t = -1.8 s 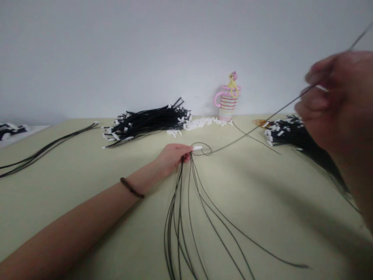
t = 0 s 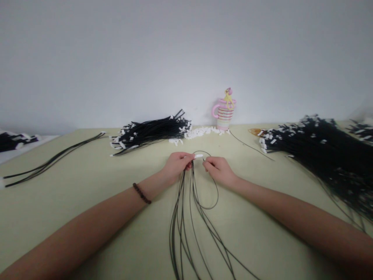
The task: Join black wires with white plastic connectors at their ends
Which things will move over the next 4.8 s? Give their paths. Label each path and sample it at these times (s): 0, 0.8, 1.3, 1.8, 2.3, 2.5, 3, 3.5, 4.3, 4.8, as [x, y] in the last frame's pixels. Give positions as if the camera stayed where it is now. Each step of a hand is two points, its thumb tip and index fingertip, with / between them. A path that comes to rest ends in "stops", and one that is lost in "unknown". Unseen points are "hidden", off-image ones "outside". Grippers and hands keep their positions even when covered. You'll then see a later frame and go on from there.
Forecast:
left hand: [197, 155]/[195, 163] [198, 158]/[195, 166] [198, 157]/[195, 165] [193, 150]/[191, 156] [200, 154]/[198, 161] [200, 156]/[198, 162] [194, 154]/[194, 160] [193, 154]/[192, 161] [193, 155]/[191, 160] [192, 154]/[190, 158]
right hand: [205, 163]/[208, 172] [207, 164]/[208, 171] [206, 163]/[205, 169] [224, 175]/[222, 178] [218, 148]/[208, 150] [212, 148]/[206, 144] [204, 164]/[204, 167] [196, 171]/[196, 176] [197, 171]/[197, 176] [228, 137]/[218, 127]

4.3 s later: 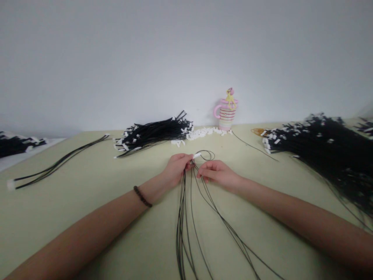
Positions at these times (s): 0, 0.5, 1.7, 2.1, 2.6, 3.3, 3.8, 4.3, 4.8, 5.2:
left hand: [195, 156]/[193, 162] [194, 155]/[192, 159] [194, 154]/[191, 160] [194, 155]/[192, 160] [194, 155]/[192, 160] [195, 156]/[192, 160] [199, 160]/[196, 166] stops
right hand: [199, 172]/[199, 178] [229, 137]/[219, 127] [241, 159]/[231, 162] [297, 91]/[281, 81] [249, 115]/[242, 112] [212, 155]/[212, 154] [205, 166]/[207, 171] [205, 165]/[207, 172] [205, 169]/[204, 166] [207, 164]/[208, 166]

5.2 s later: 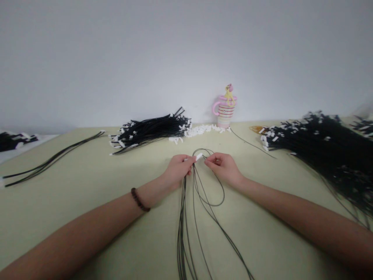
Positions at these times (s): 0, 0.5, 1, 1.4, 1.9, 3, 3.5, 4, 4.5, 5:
black wire bundle with white connectors: [194, 167] [193, 168] [194, 171] [194, 171] [191, 164] [189, 157] [193, 166] stops
left hand: [198, 158]/[194, 165] [199, 159]/[196, 166] [202, 162]/[197, 169] [202, 163]/[199, 169] [196, 155]/[193, 159] [196, 148]/[193, 153] [198, 157]/[196, 162] stops
right hand: [205, 162]/[206, 164] [207, 162]/[208, 166] [210, 166]/[210, 169] [210, 167]/[209, 169] [210, 161]/[208, 160] [220, 148]/[217, 143] [196, 179]/[201, 185] [235, 123]/[226, 126] [247, 114]/[242, 118] [211, 165]/[212, 171]

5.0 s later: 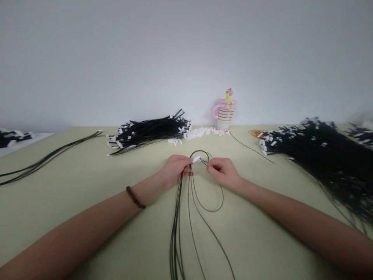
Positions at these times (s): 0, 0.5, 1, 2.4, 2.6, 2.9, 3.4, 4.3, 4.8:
black wire bundle with white connectors: [191, 169] [190, 169] [191, 172] [182, 161] [189, 167] [189, 162] [194, 167] [186, 164] [186, 164]
left hand: [197, 160]/[193, 165] [197, 160]/[194, 165] [200, 164]/[197, 168] [187, 152]/[187, 157] [195, 160]/[194, 165] [194, 155]/[193, 160] [199, 159]/[197, 166] [191, 157]/[188, 161] [191, 158]/[188, 161]
right hand: [209, 168]/[211, 174] [209, 167]/[210, 173] [207, 169]/[208, 173] [209, 163]/[205, 161] [217, 152]/[208, 151] [224, 149]/[222, 144] [194, 180]/[193, 174] [240, 119]/[235, 123] [206, 168]/[208, 174]

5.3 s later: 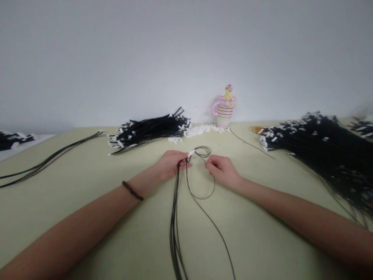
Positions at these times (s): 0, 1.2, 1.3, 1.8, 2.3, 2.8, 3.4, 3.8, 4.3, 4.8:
black wire bundle with white connectors: [187, 162] [191, 167] [191, 167] [193, 168] [193, 170] [193, 170] [193, 170] [185, 155] [192, 168] [185, 153]
left hand: [191, 155]/[188, 159] [198, 159]/[197, 165] [199, 159]/[197, 164] [199, 160]/[198, 165] [200, 162]/[199, 167] [201, 163]/[200, 167] [198, 162]/[198, 166] [188, 146]/[188, 151] [196, 161]/[196, 166] [187, 147]/[187, 151]
right hand: [208, 164]/[210, 170] [207, 167]/[209, 172] [207, 166]/[210, 172] [207, 166]/[210, 172] [205, 166]/[205, 169] [206, 167]/[202, 168] [205, 168]/[204, 170] [207, 162]/[206, 160] [214, 156]/[210, 153] [225, 146]/[216, 142]

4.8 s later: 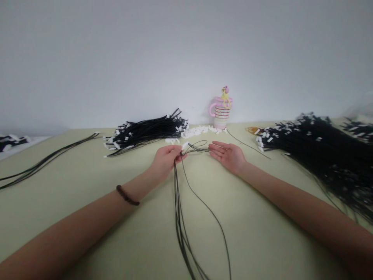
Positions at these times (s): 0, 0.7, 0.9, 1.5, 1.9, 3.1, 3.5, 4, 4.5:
black wire bundle with white connectors: [182, 154] [186, 164] [187, 164] [186, 164] [186, 164] [189, 167] [189, 167] [190, 171] [190, 171]
left hand: [184, 148]/[184, 152] [188, 159]/[190, 161] [188, 157]/[190, 160] [190, 156]/[190, 161] [191, 156]/[190, 161] [194, 159]/[191, 165] [193, 159]/[191, 165] [196, 163]/[194, 167] [196, 165]/[195, 168]
right hand: [222, 147]/[213, 143] [197, 183]/[184, 170] [198, 182]/[185, 170] [206, 168]/[195, 163] [227, 127]/[221, 127] [205, 166]/[203, 172] [205, 165]/[203, 171] [205, 169]/[207, 173] [205, 170]/[205, 176]

